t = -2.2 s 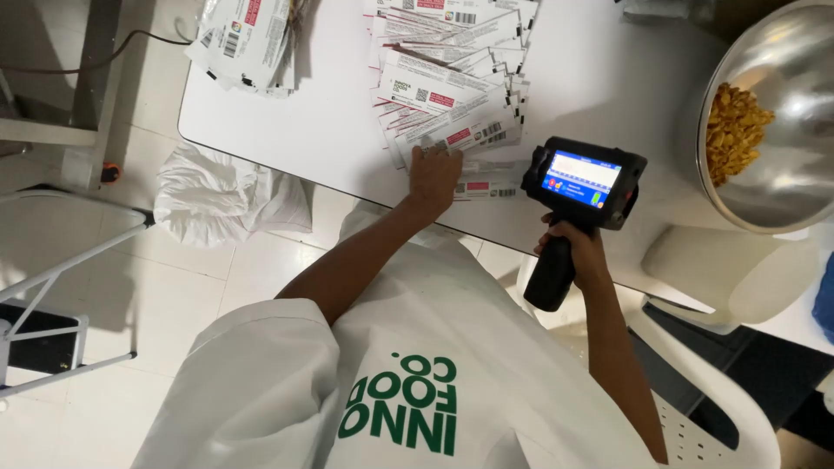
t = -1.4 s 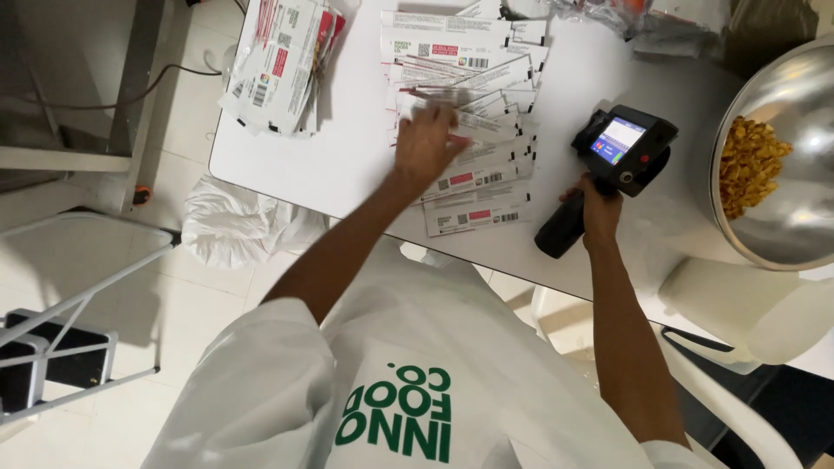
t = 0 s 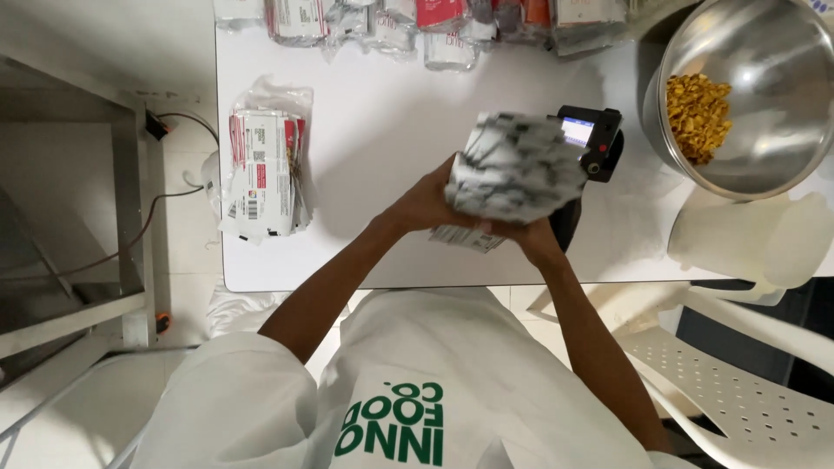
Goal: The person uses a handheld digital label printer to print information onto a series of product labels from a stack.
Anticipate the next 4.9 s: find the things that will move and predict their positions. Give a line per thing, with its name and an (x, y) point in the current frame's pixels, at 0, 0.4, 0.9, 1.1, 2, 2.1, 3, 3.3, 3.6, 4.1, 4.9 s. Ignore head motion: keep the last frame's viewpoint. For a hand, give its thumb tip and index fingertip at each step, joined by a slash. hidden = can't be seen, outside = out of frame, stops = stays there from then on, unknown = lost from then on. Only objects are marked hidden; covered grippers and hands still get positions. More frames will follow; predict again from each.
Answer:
stack of red and white labels: (511, 176) (507, 213) (537, 229) (533, 223) (591, 264) (602, 272) (633, 315) (665, 320) (660, 319) (663, 350) (544, 319)
clear plastic bag: hidden hidden (637, 194) (637, 194) (637, 194) (637, 194) (641, 211) (700, 230) (695, 208) (659, 245) (588, 255)
left hand: (492, 225)/(470, 149) (506, 232)/(497, 163) (538, 282)/(515, 209) (517, 263)/(512, 220) (584, 306)/(580, 285) (586, 327)/(584, 286) (623, 211)/(626, 211) (694, 237)/(679, 239) (675, 235)/(678, 229) (636, 270)/(654, 238) (598, 256)/(591, 245)
right hand: (478, 228)/(501, 188) (486, 215)/(500, 194) (538, 219)/(535, 204) (570, 213)/(570, 209) (589, 263)/(613, 244) (601, 262)/(615, 259) (657, 302)/(659, 291) (688, 305)/(696, 285) (681, 315)/(696, 268) (709, 363)/(695, 301) (542, 328)/(612, 279)

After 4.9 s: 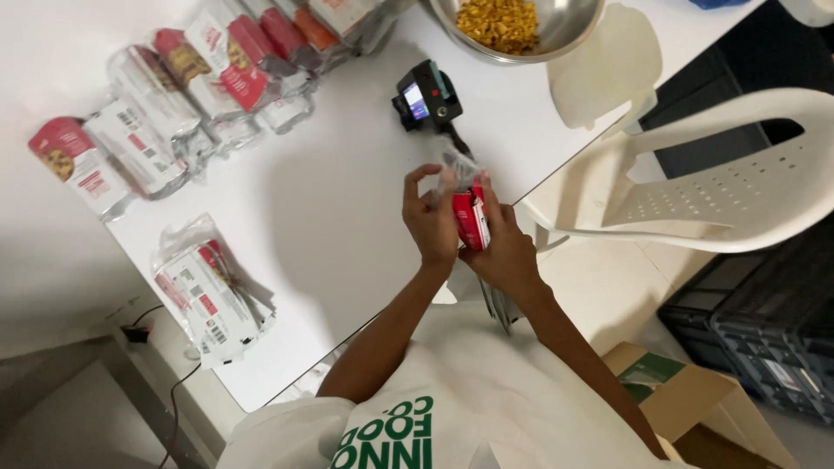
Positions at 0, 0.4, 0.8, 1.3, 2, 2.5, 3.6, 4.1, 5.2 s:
black handheld label printer: (434, 109) (434, 109) (434, 109) (434, 109) (434, 109) (434, 109) (434, 109) (434, 109) (460, 124)
stack of red and white labels: (482, 248) (477, 254) (433, 222) (270, 261) (259, 263) stops
clear plastic bag: (461, 176) (466, 217) (421, 210) (257, 251) stops
stack of red and white labels: (138, 146) (138, 146) (138, 146) (138, 146) (95, 151) (317, 251) (476, 247) (455, 206) (390, 220)
clear plastic bag: (142, 152) (142, 152) (142, 152) (142, 152) (94, 154) (311, 252) hidden (482, 74) (482, 74)
left hand: (449, 172)/(442, 168) (470, 259)/(470, 245) (431, 256)/(387, 225) (227, 243)/(178, 252) (80, 180)/(90, 185) (271, 226)/(278, 228) (390, 186)/(386, 226) (432, 181)/(427, 184) (376, 230)/(356, 228)
right hand: (462, 254)/(483, 179) (458, 268)/(480, 218) (387, 257)/(420, 214) (351, 237)/(344, 229) (359, 197)/(352, 201) (373, 258)/(313, 212) (485, 280)/(461, 238) (487, 247)/(473, 186) (451, 152)/(458, 153)

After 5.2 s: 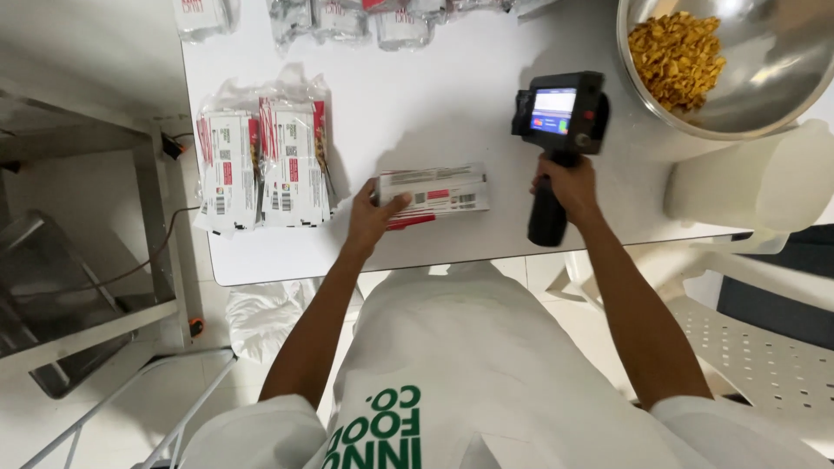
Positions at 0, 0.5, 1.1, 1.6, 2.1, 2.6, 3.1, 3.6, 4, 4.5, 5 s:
black handheld label printer: (560, 141) (575, 220) (543, 231) (549, 223) (548, 225) (562, 228) (562, 229) (549, 227) (521, 229) (525, 229) (530, 232)
stack of red and white labels: (433, 195) (484, 202) (483, 176) stops
white product label: hidden hidden hidden (484, 189) (455, 124) (429, 127) (429, 127) hidden hidden hidden hidden
white product label: hidden hidden hidden hidden (485, 189) (484, 183) (485, 190) (440, 124) hidden hidden hidden
white product label: hidden hidden hidden hidden hidden hidden hidden (483, 193) (440, 135) hidden hidden
white product label: hidden hidden hidden hidden hidden hidden hidden hidden hidden (477, 193) (450, 129)
left hand: (413, 198)/(397, 183) (474, 212)/(474, 202) (471, 194)/(476, 172) (465, 186)/(466, 171) (444, 158)/(441, 138) (464, 185)/(457, 180) (464, 190)/(468, 182) (463, 187)/(466, 178) (457, 195)/(460, 179) (464, 192)/(466, 174) (452, 184)/(451, 168)
right hand: (532, 165)/(539, 169) (546, 251)/(554, 257) (521, 263)/(527, 267) (531, 248)/(534, 252) (522, 248)/(525, 252) (531, 249)/(534, 253) (531, 250)/(535, 252) (526, 253)/(528, 258) (506, 255)/(508, 258) (504, 255)/(507, 258) (510, 256)/(514, 257)

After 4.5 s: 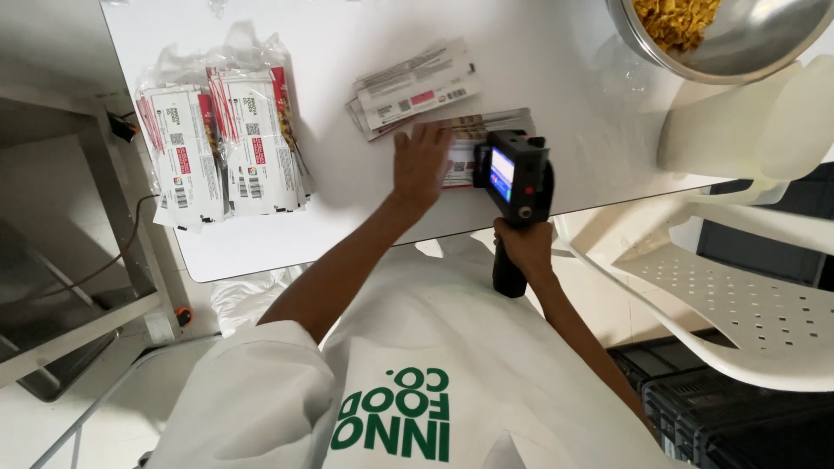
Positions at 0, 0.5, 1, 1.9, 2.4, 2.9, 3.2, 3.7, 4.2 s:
black handheld label printer: (516, 199) (522, 202) (531, 203) (562, 202) (563, 203) (560, 202) (518, 203) stops
white product label: (463, 164) (428, 94) hidden hidden hidden hidden hidden hidden hidden
white product label: hidden (463, 167) (443, 110) hidden hidden hidden hidden hidden hidden
white product label: hidden hidden hidden (470, 142) (426, 102) hidden hidden hidden hidden
white product label: hidden hidden hidden hidden (472, 165) (420, 94) hidden hidden hidden
white product label: hidden hidden hidden hidden hidden (473, 163) (416, 89) hidden hidden
left hand: (448, 163)/(449, 144) (435, 155)/(432, 138) (431, 155)/(429, 132) (440, 151)/(438, 148) (449, 173)/(444, 165) (442, 167)/(440, 157) (441, 163)/(443, 149) (447, 173)/(447, 161) (446, 166)/(447, 158)
right hand: (495, 228)/(498, 231) (502, 229)/(506, 229) (506, 230)/(511, 231) (529, 226)/(533, 223) (530, 226)/(533, 229) (529, 225)/(532, 225) (499, 228)/(503, 230) stops

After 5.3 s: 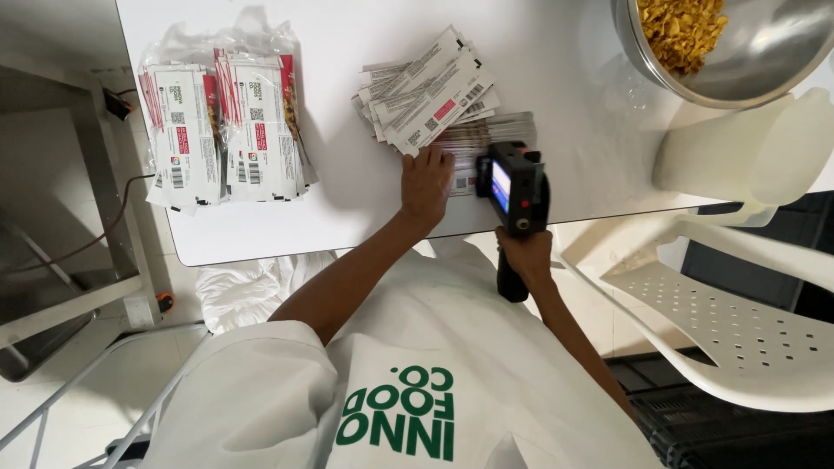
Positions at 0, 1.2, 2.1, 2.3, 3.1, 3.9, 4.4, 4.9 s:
black handheld label printer: (516, 210) (553, 206) (570, 210) (538, 210) (519, 205) (551, 206) (564, 203) (520, 207)
white product label: hidden hidden (474, 170) (459, 97) hidden hidden hidden hidden
white product label: hidden hidden hidden hidden hidden (465, 133) (458, 116) hidden
white product label: hidden hidden hidden hidden hidden hidden (476, 171) (413, 41)
left hand: (444, 167)/(446, 162) (446, 161)/(454, 158) (442, 169)/(449, 160) (427, 126)/(427, 113) (445, 162)/(450, 160) (424, 136)/(427, 127) (443, 176)/(447, 174) (453, 173)/(452, 154)
right hand: (500, 235)/(503, 236) (525, 229)/(528, 231) (536, 233)/(538, 226) (514, 237)/(517, 239) (502, 229)/(505, 230) (525, 229)/(531, 234) (535, 226)/(539, 225) (502, 232)/(506, 238)

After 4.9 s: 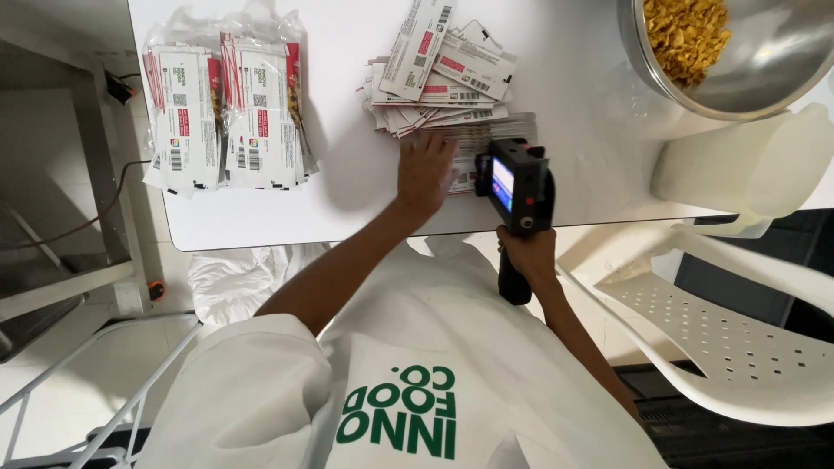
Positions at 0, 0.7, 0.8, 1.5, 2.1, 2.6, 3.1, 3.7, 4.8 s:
black handheld label printer: (519, 208) (514, 208) (531, 206) (562, 207) (562, 202) (563, 200) (549, 199) (549, 201) (562, 194)
white product label: hidden (466, 174) (474, 170) (453, 119) hidden hidden hidden hidden hidden
white product label: hidden hidden hidden (478, 162) (445, 105) hidden hidden hidden hidden
white product label: hidden hidden hidden hidden (475, 139) (449, 123) (449, 123) hidden hidden
white product label: hidden hidden hidden hidden hidden (475, 157) (439, 87) hidden hidden
white product label: hidden hidden hidden hidden hidden hidden (477, 166) (442, 87) (442, 87)
white product label: hidden hidden hidden hidden hidden hidden hidden (476, 170) (461, 138)
left hand: (454, 172)/(453, 152) (447, 160)/(449, 155) (447, 161)/(452, 157) (448, 165)/(447, 159) (439, 145)/(441, 137) (447, 157)/(453, 153) (450, 157)/(456, 155) (442, 162)/(450, 155) (441, 149)/(450, 104)
right hand: (499, 232)/(503, 239) (502, 230)/(505, 233) (514, 228)/(517, 232) (533, 228)/(534, 233) (529, 224)/(536, 226) (533, 223)/(535, 227) (528, 222)/(530, 227) (524, 223)/(529, 227) (528, 219)/(535, 217)

